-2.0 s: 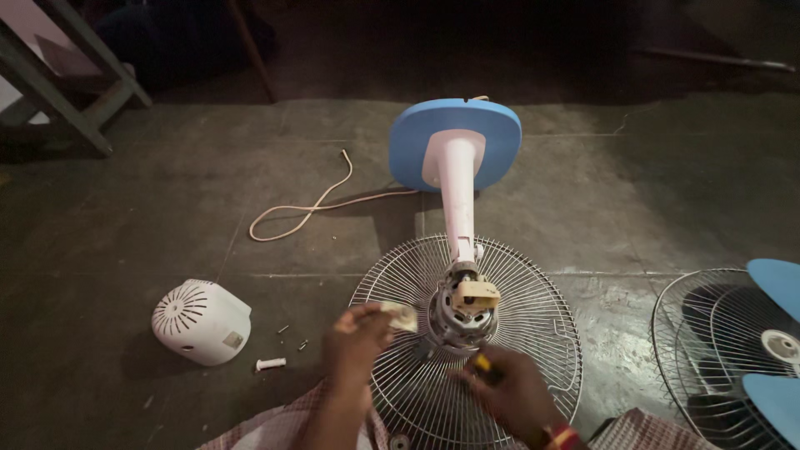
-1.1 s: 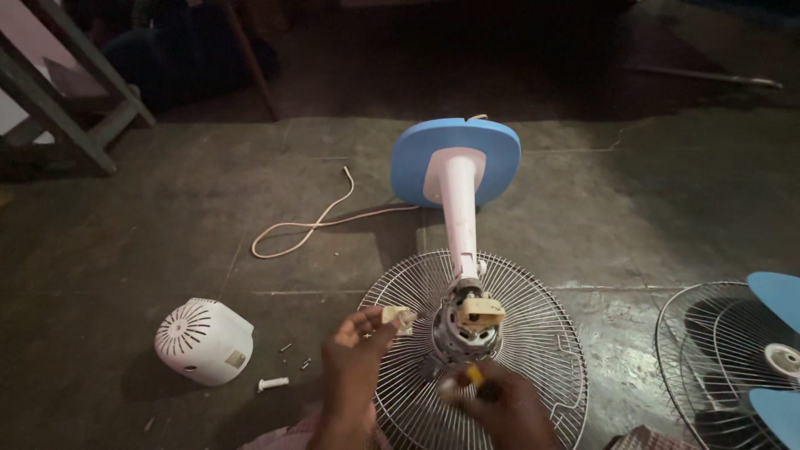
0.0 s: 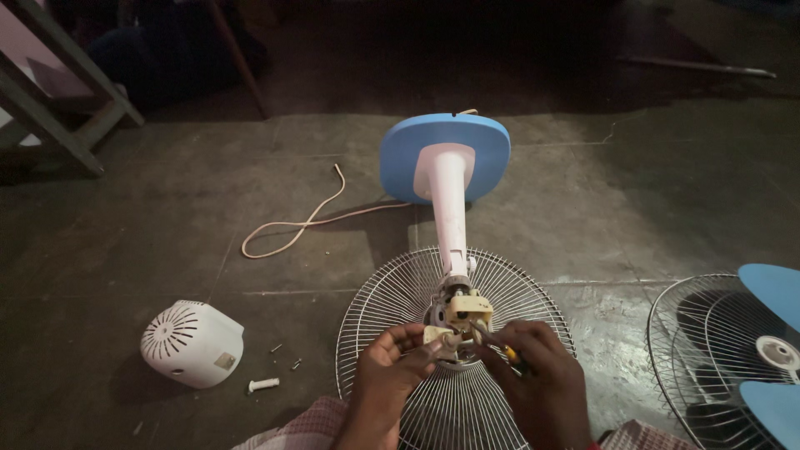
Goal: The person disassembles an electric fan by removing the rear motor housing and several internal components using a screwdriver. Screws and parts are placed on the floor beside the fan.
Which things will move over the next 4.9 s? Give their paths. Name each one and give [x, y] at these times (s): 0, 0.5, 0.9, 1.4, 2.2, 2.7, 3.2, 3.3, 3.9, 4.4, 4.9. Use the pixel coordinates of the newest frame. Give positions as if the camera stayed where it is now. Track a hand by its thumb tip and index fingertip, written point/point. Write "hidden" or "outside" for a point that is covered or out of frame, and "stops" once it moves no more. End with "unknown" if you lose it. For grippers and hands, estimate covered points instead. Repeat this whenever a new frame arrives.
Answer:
green-handled screwdriver: [510, 354] [521, 345] [492, 367] [514, 344] [503, 355] [500, 343] [497, 344] [497, 344] [511, 344] [524, 322] [499, 325]
cream gearbox cover with gear shaft: [441, 340] [441, 337] [449, 341] [453, 342] [457, 339] [453, 341] [329, 309] [299, 313] [273, 323] stops
left hand: [433, 351]/[426, 335] [441, 344]/[425, 329] [461, 356]/[442, 340] [452, 354]/[441, 340] [457, 364]/[458, 335] [444, 351]/[444, 332] [314, 313]/[313, 302] [290, 317]/[284, 312] [261, 339]/[260, 333] [337, 302]/[318, 279] [429, 357]/[432, 312]
right hand: [481, 355]/[491, 335] [484, 347]/[491, 341] [470, 361]/[476, 347] [474, 353]/[471, 332] [470, 356]/[468, 335] [487, 338]/[480, 364] [487, 344]/[471, 351] [485, 344]/[473, 354] [497, 345]/[486, 352] [519, 332]/[513, 310] [493, 337]/[487, 323]

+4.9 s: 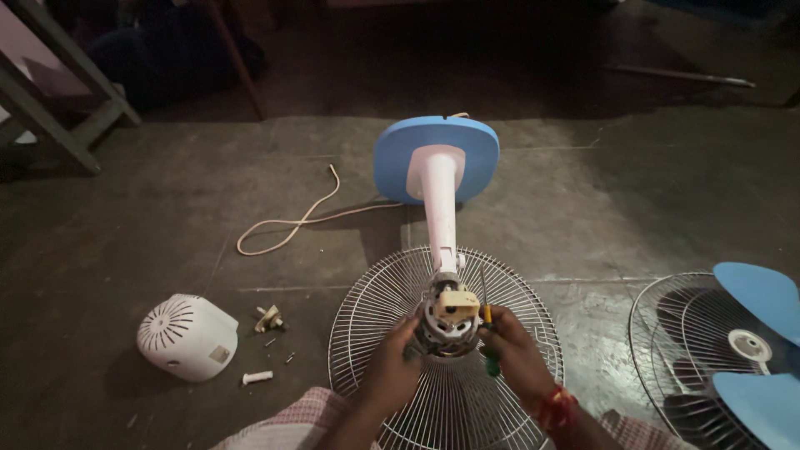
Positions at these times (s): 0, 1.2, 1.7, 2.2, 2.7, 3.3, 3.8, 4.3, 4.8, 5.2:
green-handled screwdriver: [488, 321] [514, 271] [508, 300] [543, 321] [480, 295] [467, 304] [470, 302] [467, 299] [473, 311] [474, 299]
left hand: [420, 353]/[423, 309] [444, 380]/[432, 373] [441, 367]/[430, 344] [428, 349]/[421, 341] [432, 337]/[436, 322] [471, 334]/[468, 316] [471, 325]/[465, 330] [468, 318]/[465, 310] [484, 324]/[470, 305] [468, 327]/[477, 293]
right hand: [481, 333]/[476, 320] [509, 283]/[504, 275] [502, 295]/[499, 299] [535, 312]/[534, 325] [464, 305]/[464, 306] [460, 318]/[453, 314] [470, 324]/[445, 278] [470, 319]/[469, 275] [454, 324]/[463, 292] [473, 315]/[477, 283]

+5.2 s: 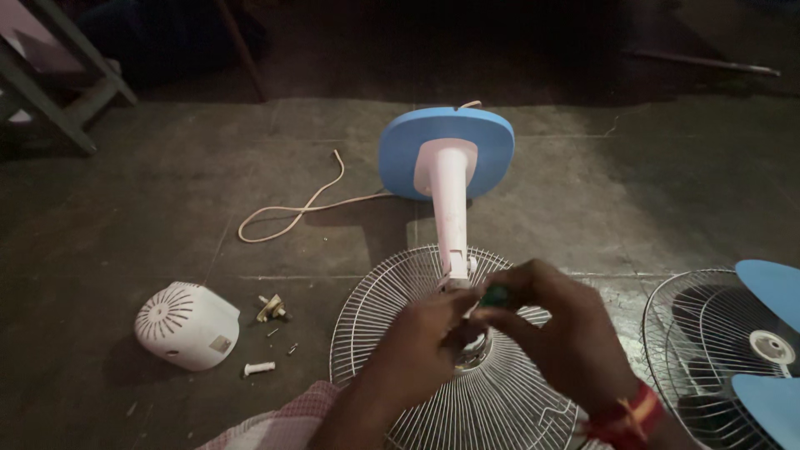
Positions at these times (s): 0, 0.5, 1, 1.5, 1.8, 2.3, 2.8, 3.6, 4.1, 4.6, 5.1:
green-handled screwdriver: [489, 300] [490, 301] [484, 303] [478, 305] [474, 306] hidden hidden [512, 295] [557, 313] [564, 333] [525, 331]
left hand: [482, 330]/[491, 294] [484, 323]/[487, 311] [452, 282]/[474, 290] [471, 321]/[465, 313] [474, 313]/[468, 312] [476, 324]/[466, 320] [477, 336]/[481, 329] [458, 358]/[460, 350] [467, 350]/[466, 335] [463, 340]/[452, 335] [460, 346]/[457, 330]
right hand: [487, 317]/[492, 283] [492, 316]/[485, 282] [467, 310]/[448, 282] [462, 240]/[457, 287] [497, 234]/[480, 276] [447, 243]/[447, 260] [433, 271]/[441, 319] [529, 263]/[534, 245] [600, 272]/[585, 278] [604, 299]/[595, 299] [496, 332]/[496, 327]

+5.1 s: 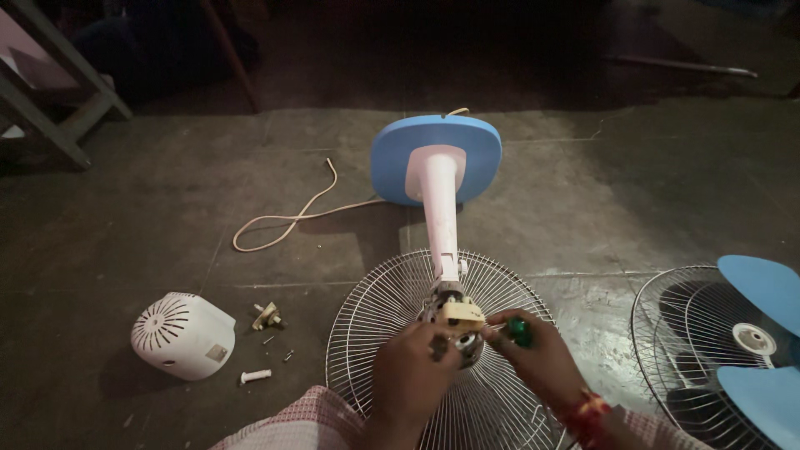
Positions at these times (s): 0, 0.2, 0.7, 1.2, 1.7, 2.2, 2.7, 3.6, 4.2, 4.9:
green-handled screwdriver: [516, 331] [511, 334] [499, 346] [496, 345] [497, 343] [497, 345] [496, 344] [496, 342] [483, 358] [598, 330]
small dark screw: hidden hidden hidden hidden hidden hidden hidden hidden [446, 359] [527, 347]
left hand: [453, 348]/[449, 333] [447, 343]/[446, 333] [440, 345]/[445, 329] [248, 349]/[249, 347] [263, 340]/[261, 340] [276, 341]/[275, 340] [279, 348]/[279, 345] [365, 338]/[372, 319] [436, 369]/[434, 359] [410, 335]/[415, 332]
right hand: [488, 333]/[488, 328] [481, 339]/[484, 334] [472, 356]/[477, 345] [467, 347]/[479, 350] [467, 343]/[479, 348] [469, 345]/[482, 356] [470, 346]/[481, 353] [466, 350]/[465, 339] [450, 368]/[445, 365] [584, 337]/[596, 349]

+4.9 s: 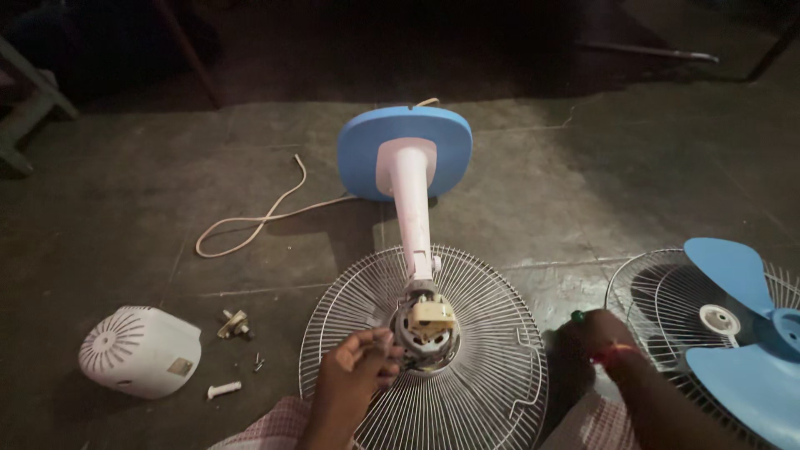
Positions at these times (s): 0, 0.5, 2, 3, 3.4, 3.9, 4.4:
green-handled screwdriver: [578, 319] [590, 312] [478, 318] [483, 316] [476, 321] [503, 294] [491, 261]
small dark screw: [503, 346] [554, 332] stops
left hand: [385, 342]/[391, 337] [373, 336]/[374, 330] [403, 330]/[402, 317] [403, 319]/[403, 308] [402, 320]/[405, 314] stops
right hand: [564, 327]/[576, 338] [570, 319]/[576, 320] [459, 325]/[452, 295] [461, 322]/[453, 294] [456, 326]/[449, 299] [483, 290]/[480, 284] [530, 222]/[515, 244]

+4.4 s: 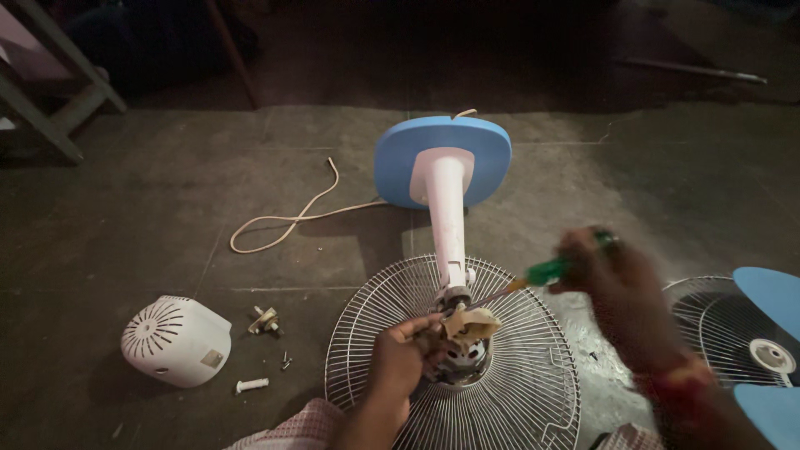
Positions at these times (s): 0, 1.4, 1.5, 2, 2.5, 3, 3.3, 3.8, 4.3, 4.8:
green-handled screwdriver: [535, 276] [497, 271] [504, 261] [578, 317] [554, 307] [538, 308] [578, 318] [521, 340] [521, 341] [540, 331]
cream plastic gearbox housing: [471, 325] [473, 326] [471, 327] [467, 323] [466, 320] [467, 321] [467, 325] [463, 320] [451, 315] [402, 312]
left hand: [433, 334]/[442, 322] [440, 338]/[443, 321] [465, 346]/[452, 312] [460, 334]/[446, 321] [457, 333]/[445, 317] [453, 324]/[445, 316] [453, 326]/[446, 315] [450, 323]/[445, 311] [438, 319]/[439, 314] [390, 307]/[400, 294]
right hand: [580, 240]/[560, 261] [512, 241]/[511, 251] [535, 240]/[529, 245] [608, 314]/[602, 311] [608, 297]/[579, 299] [584, 299]/[561, 303] [552, 296]/[540, 316] [496, 328]/[482, 329] [484, 333]/[476, 316] [511, 316]/[505, 305]

